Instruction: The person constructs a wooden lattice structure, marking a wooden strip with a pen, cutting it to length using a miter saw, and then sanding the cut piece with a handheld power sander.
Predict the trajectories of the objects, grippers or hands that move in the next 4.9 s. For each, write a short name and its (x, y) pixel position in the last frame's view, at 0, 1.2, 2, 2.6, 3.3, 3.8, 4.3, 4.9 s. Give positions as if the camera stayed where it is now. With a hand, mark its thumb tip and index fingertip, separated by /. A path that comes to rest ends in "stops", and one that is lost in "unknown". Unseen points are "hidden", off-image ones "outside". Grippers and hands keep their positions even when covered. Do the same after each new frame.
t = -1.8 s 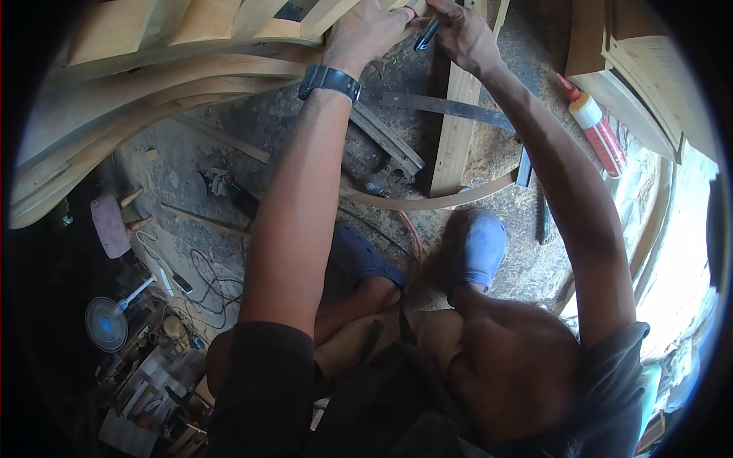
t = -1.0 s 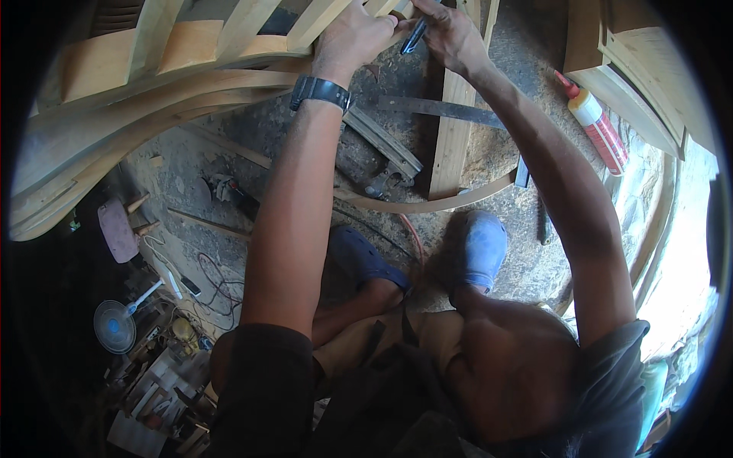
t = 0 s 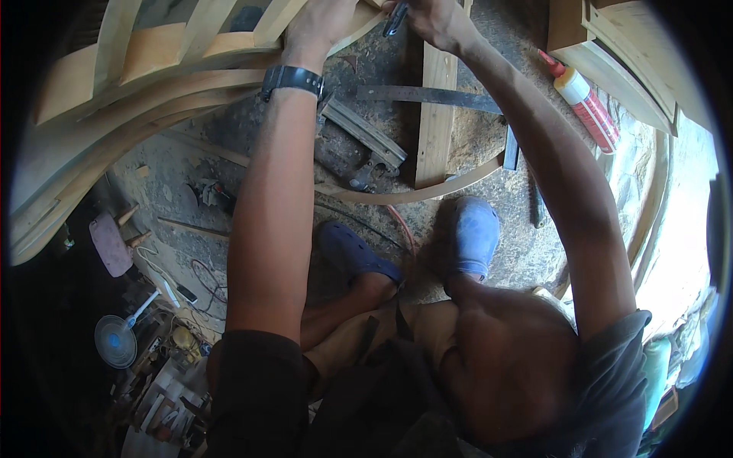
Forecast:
black pen: (395, 19) (429, 15) (402, 95) (387, 82) stops
left hand: outside (385, 42)/(365, 20) outside outside outside stops
right hand: (409, 9)/outside outside (390, 64)/(376, 44) (379, 60)/(379, 34) (376, 56)/(375, 29) (380, 50)/(377, 29) stops

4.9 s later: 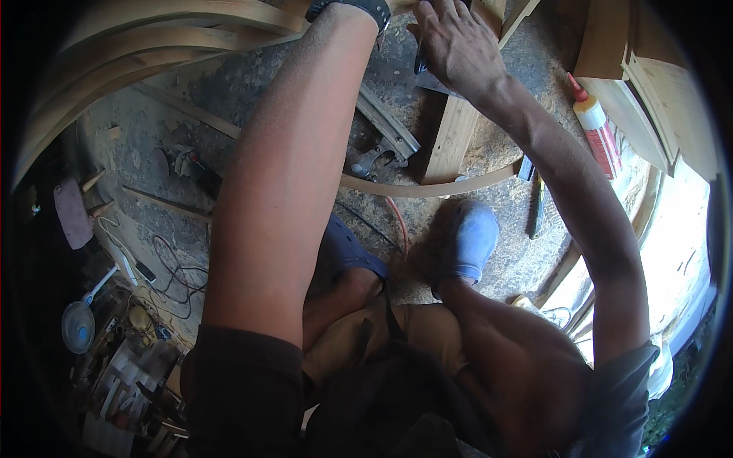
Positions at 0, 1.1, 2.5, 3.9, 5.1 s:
black pen: (419, 60) (421, 63) (413, 45) (404, 44) (401, 46)
right hand: (420, 29)/(426, 9) (422, 30)/(426, 7) (421, 9)/(418, 14) (417, 4)/(411, 16) (417, 9)/(409, 19)

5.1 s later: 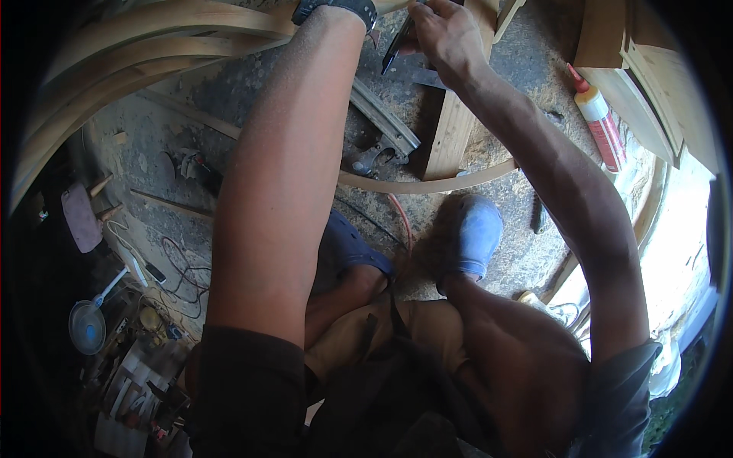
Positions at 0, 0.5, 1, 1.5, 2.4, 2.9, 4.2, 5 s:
black pen: (396, 44) (396, 48) (398, 42) (398, 45) (403, 49) (452, 43) (421, 47) (421, 59)
small wooden block: (392, 5) (390, 5) (390, 3) (388, 4) (389, 4) (386, 2) (320, 35) (332, 39)
left hand: outside outside outside outside outside outside (313, 48)/(317, 6) (316, 44)/(317, 12)
right hand: (410, 6)/(403, 16) (413, 7)/(406, 20) (409, 3)/(404, 13) (410, 5)/(408, 16) (422, 11)/(418, 23) outside (366, 53)/(346, 28) (405, 84)/(396, 71)

